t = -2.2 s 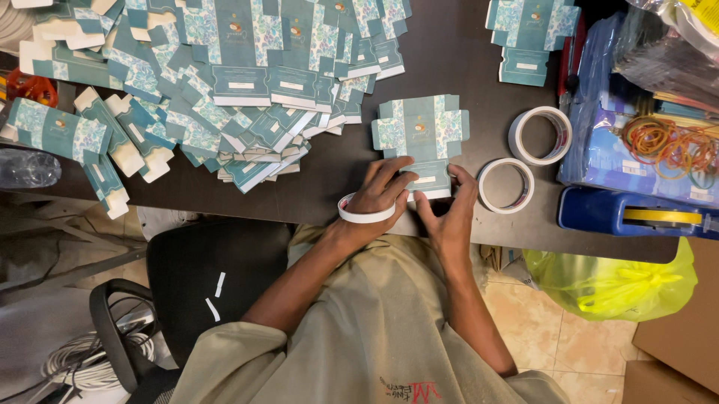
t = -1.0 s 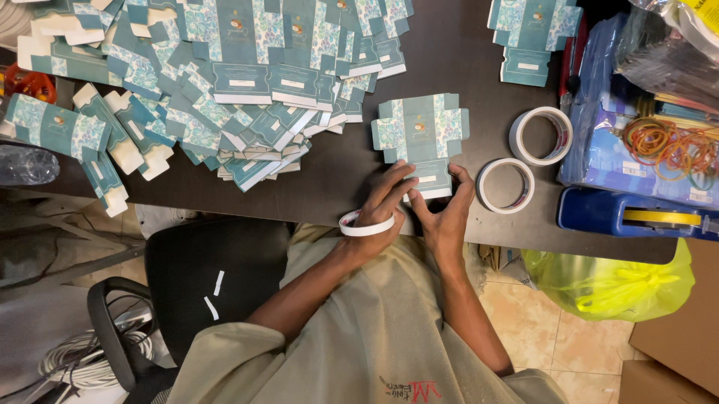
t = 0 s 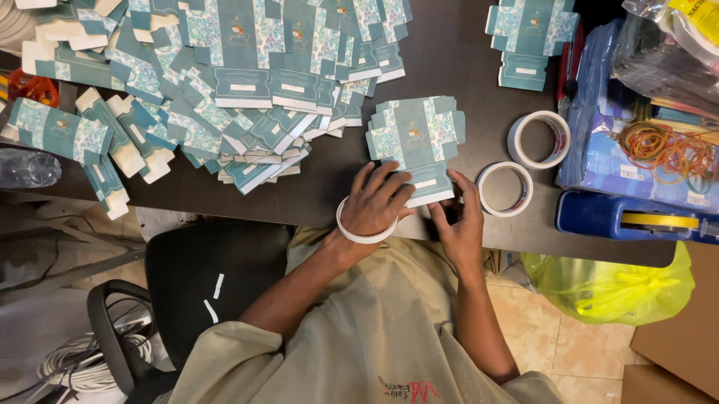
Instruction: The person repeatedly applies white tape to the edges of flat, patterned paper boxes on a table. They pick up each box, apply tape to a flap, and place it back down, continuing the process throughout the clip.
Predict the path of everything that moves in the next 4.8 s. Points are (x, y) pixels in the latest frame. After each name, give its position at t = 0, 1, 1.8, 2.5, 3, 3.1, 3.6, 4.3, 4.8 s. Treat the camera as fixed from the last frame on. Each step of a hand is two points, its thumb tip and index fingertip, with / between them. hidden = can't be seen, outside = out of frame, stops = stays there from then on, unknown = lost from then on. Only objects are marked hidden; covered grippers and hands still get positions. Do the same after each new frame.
narrow white tape roll: (366, 220) (344, 206) (375, 214) (391, 208) (392, 209) (392, 208) (393, 206) (392, 206) (380, 201)
flat teal floral paper box: (418, 146) (193, 35) stops
left hand: (416, 209)/(410, 189) (332, 184)/(380, 145) (428, 208)/(425, 200) (433, 199)/(430, 191) (432, 198)/(428, 193) (433, 197)/(427, 194) (431, 197)/(426, 192) (431, 201)/(427, 194) (435, 205)/(424, 183)
right hand: (429, 200)/(451, 172) (424, 209)/(419, 195) (452, 202)/(464, 194) (455, 194)/(452, 182) (454, 194)/(453, 182) (455, 194)/(452, 182) (451, 191)/(451, 184) (456, 185)/(450, 183) (446, 187)/(450, 183)

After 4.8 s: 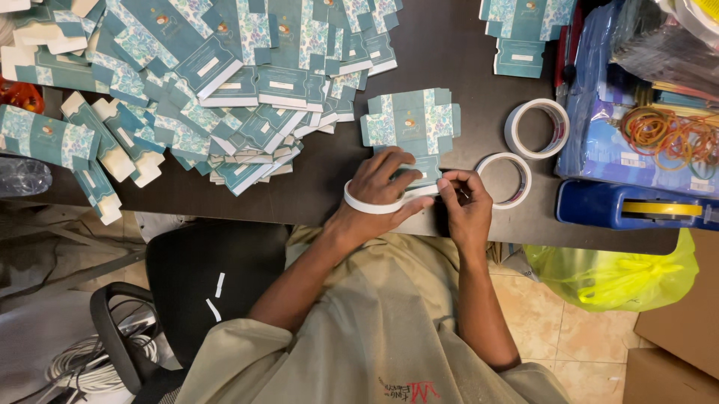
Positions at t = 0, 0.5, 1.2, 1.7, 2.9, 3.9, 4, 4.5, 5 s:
narrow white tape roll: (374, 198) (351, 195) (351, 196) (354, 199) (344, 214) (362, 205) (363, 206) (353, 205) (215, 179)
flat teal floral paper box: (412, 135) (412, 136) (412, 137) (414, 138) (410, 138) (411, 140) (411, 140) (409, 136) (237, 17)
left hand: (431, 200)/(418, 177) (394, 182)/(409, 173) (393, 183)/(409, 174) (394, 184)/(410, 173) (385, 188)/(404, 175) (404, 207)/(406, 179) (407, 205)/(407, 181) (403, 173)/(397, 170) (236, 95)/(246, 125)
right hand: (442, 180)/(446, 176) (442, 179)/(446, 177) (442, 181)/(446, 178) (408, 184)/(432, 158) (432, 184)/(428, 160) (468, 178)/(454, 168) (467, 177)/(453, 169) stops

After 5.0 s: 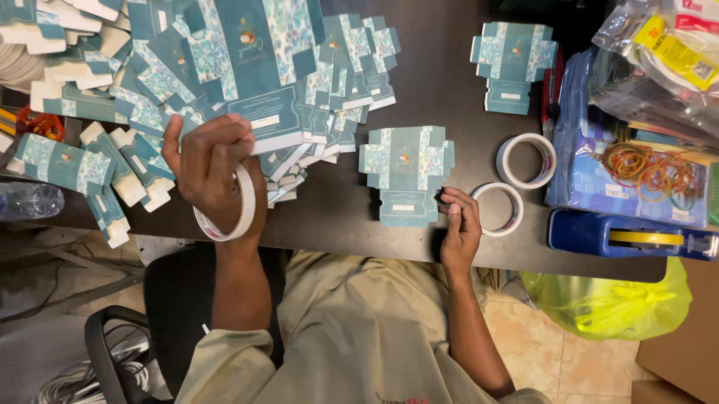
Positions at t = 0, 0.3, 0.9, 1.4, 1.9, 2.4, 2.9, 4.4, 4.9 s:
narrow white tape roll: (225, 202) (241, 197) (358, 246) (348, 240) (348, 240) (333, 245) (364, 245) (372, 226) (374, 225)
flat teal floral paper box: (252, 58) (257, 79) stops
left hand: (248, 126)/(256, 153) (266, 154)/(260, 134) (405, 226)/(394, 203) (398, 221)/(389, 196) (398, 221)/(390, 198) (363, 217)/(367, 187) (409, 231)/(418, 208) (416, 219)/(411, 212) (415, 219)/(411, 213)
right hand: (457, 204)/(443, 196) (456, 203)/(443, 197) (431, 217)/(441, 192) (425, 220)/(438, 194) (428, 220)/(438, 196) (456, 216)/(462, 202) (411, 242)/(410, 238) (430, 219)/(437, 204) (432, 220)/(437, 204)

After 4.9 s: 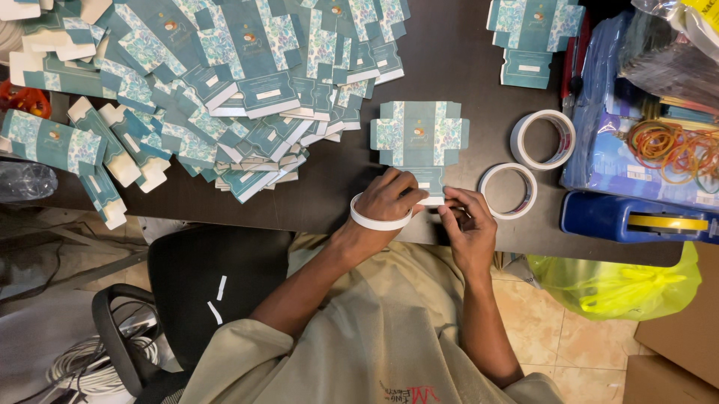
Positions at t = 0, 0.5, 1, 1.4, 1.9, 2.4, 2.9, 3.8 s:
narrow white tape roll: (381, 211) (381, 210) (353, 197) (349, 198) (348, 198) (350, 199) (350, 200) (352, 209)
left hand: (424, 205)/(420, 198) (423, 205)/(420, 197) (398, 192)/(410, 184) (393, 190)/(410, 182) (392, 190)/(409, 183) (391, 192)/(408, 183) (392, 192)/(410, 184) (385, 201)/(406, 191)
right hand: (441, 206)/(447, 189) (446, 197)/(448, 188) (442, 198)/(448, 190) (441, 199)/(447, 191) (440, 199)/(446, 192) (441, 199)/(446, 193) (396, 193)/(411, 169) (395, 193)/(410, 172)

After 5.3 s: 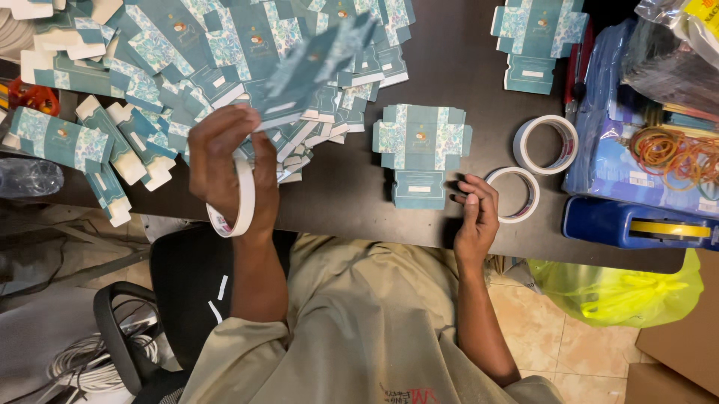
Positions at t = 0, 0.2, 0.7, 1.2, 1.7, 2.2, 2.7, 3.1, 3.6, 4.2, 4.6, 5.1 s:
narrow white tape roll: (231, 199) (246, 193) (360, 220) (357, 227) (349, 232) (369, 237) (377, 228) (382, 213) (390, 213) (391, 213) (390, 212) (360, 202)
flat teal floral paper box: (311, 70) (232, 45) stops
left hand: (262, 123)/(258, 119) (255, 144)/(264, 113) (409, 199)/(396, 177) (410, 212)/(398, 187) (396, 216)/(387, 189) (413, 228)/(421, 221) (428, 223)/(422, 221) (428, 205)/(424, 198) (431, 206)/(425, 201) (430, 207)/(423, 203) (430, 212)/(425, 204) (399, 196)/(418, 186)
right hand: (475, 194)/(462, 185) (469, 193)/(458, 184) (449, 195)/(454, 180) (445, 203)/(454, 186) (476, 208)/(476, 196) (424, 227)/(423, 226) (452, 222)/(449, 220) (470, 204)/(471, 186) (459, 203)/(452, 191) (452, 201)/(451, 193) (447, 197)/(452, 193) (446, 198)/(451, 195)

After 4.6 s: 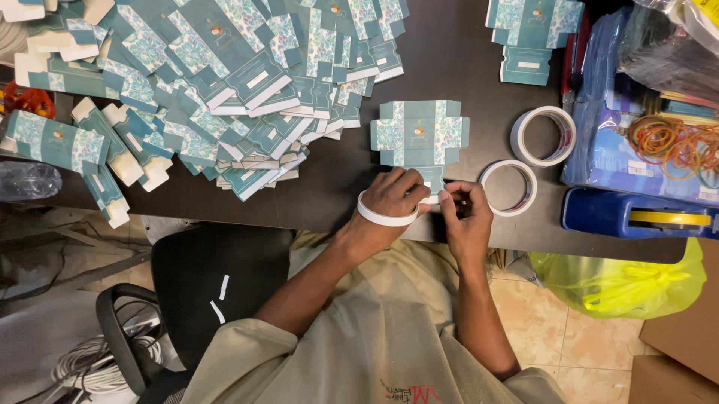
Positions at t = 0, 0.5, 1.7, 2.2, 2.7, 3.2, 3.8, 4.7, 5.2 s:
narrow white tape roll: (388, 208) (356, 198) (357, 201) (355, 199) (359, 203) (364, 218) (366, 194) (234, 157) (368, 217)
flat teal floral paper box: (420, 145) (420, 146) (420, 146) (420, 145) (418, 146) (418, 144) (417, 143) (267, 68) (267, 68)
left hand: (428, 207)/(422, 199) (396, 191)/(415, 181) (401, 191)/(416, 179) (388, 195)/(414, 184) (384, 209)/(416, 182) (409, 209)/(412, 175) (399, 183)/(402, 176) (264, 142)/(266, 117) (380, 237)/(395, 151)
right hand: (444, 192)/(449, 187) (443, 192)/(449, 189) (404, 193)/(417, 174) (403, 190)/(416, 169) (401, 192)/(416, 170) (464, 192)/(466, 173) (471, 189)/(461, 179) (470, 189)/(460, 181) (426, 213)/(410, 200)

